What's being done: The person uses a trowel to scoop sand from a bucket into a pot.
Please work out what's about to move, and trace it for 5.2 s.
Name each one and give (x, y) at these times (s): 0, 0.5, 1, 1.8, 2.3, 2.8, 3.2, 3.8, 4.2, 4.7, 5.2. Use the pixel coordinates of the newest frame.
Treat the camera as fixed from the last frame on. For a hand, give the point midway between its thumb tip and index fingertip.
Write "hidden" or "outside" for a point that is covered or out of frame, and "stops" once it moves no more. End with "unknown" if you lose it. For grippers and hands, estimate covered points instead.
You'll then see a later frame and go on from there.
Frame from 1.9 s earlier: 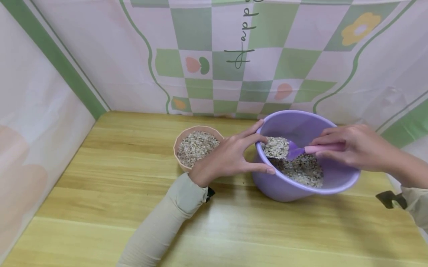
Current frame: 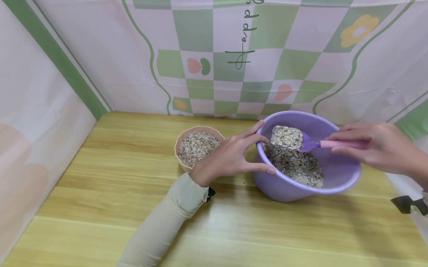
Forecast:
purple trowel with pink handle: (316, 144) (321, 140) (322, 135) (311, 129) (302, 127) (293, 128) (285, 130) (274, 131) (265, 133) (253, 136) (246, 138)
left hand: (280, 158) (281, 157) (281, 156) (273, 148) (246, 145) (227, 146) (218, 146) (207, 154) (203, 154) stops
right hand: (338, 149) (343, 144) (345, 139) (334, 132) (327, 131) (317, 130) (307, 131) (296, 130) (285, 133) (273, 135) (264, 138)

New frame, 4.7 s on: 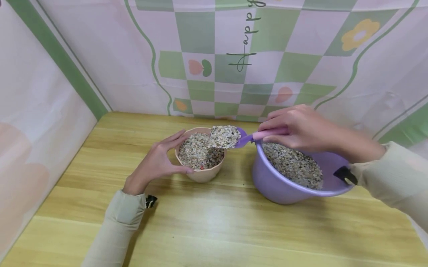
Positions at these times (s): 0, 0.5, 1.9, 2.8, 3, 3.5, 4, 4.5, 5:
purple trowel with pink handle: (250, 138) (243, 140) (232, 140) (230, 132) (231, 131) (239, 127) (248, 129) (273, 122) (301, 124)
left hand: (199, 153) (200, 153) (200, 154) (199, 154) (199, 154) (199, 154) (199, 154) (199, 150) (215, 144)
right hand: (269, 138) (261, 140) (253, 141) (249, 133) (250, 131) (258, 130) (263, 132) (292, 125) (321, 128)

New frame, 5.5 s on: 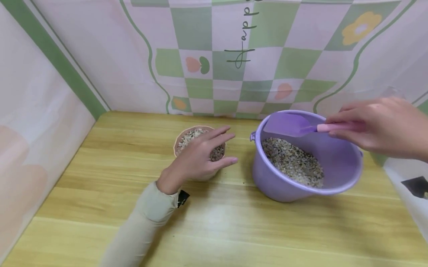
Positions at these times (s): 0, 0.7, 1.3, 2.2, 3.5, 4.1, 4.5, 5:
purple trowel with pink handle: (314, 128) (322, 141) (325, 157) (325, 166) (316, 164) (308, 162) stops
left hand: (244, 148) (273, 152) (277, 158) (276, 159) (277, 149) stops
right hand: (333, 131) (341, 145) (341, 160) (341, 169) (330, 169) (322, 165) stops

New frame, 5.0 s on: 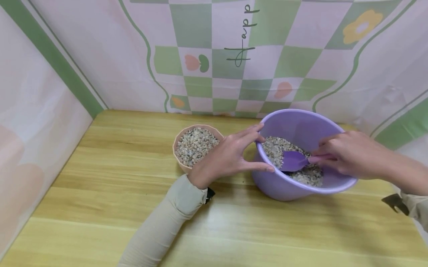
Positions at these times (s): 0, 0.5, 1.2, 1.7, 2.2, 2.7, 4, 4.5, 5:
purple trowel with pink handle: (308, 160) (302, 158) (298, 156) (298, 154) (299, 154) (301, 152) (310, 147) (315, 143) (319, 137)
right hand: (320, 162) (317, 161) (315, 157) (317, 155) (320, 155) (322, 154) (332, 152) (337, 147) (341, 141)

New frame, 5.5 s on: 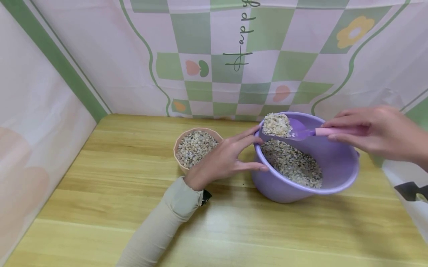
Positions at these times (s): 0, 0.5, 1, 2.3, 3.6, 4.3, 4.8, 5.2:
purple trowel with pink handle: (312, 132) (304, 130) (291, 128) (247, 139) (239, 137) (239, 133) (236, 127) (236, 124)
left hand: (274, 156) (255, 149) (221, 145) (195, 155) stops
right hand: (333, 136) (327, 132) (313, 131) (263, 140) (260, 139) (258, 135) (255, 129) (252, 127)

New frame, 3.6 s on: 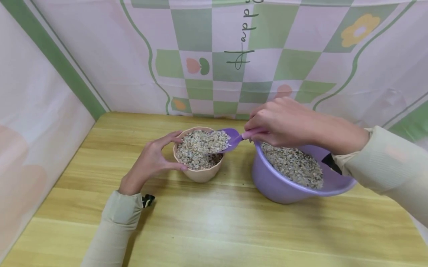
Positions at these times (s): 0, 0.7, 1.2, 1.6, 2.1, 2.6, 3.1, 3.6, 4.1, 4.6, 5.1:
purple trowel with pink handle: (241, 137) (240, 133) (238, 127) (238, 124) (253, 124) (280, 117) (309, 118) (323, 126) (319, 135) (321, 147) (330, 157)
left hand: (194, 156) (195, 156) (194, 156) (194, 155) (194, 154) (198, 148) (224, 148) (253, 148) (270, 150) (277, 153) (276, 155)
right hand: (262, 139) (260, 135) (257, 129) (254, 127) (268, 126) (301, 120) (327, 120) (339, 130) (338, 139) (338, 150) (344, 159)

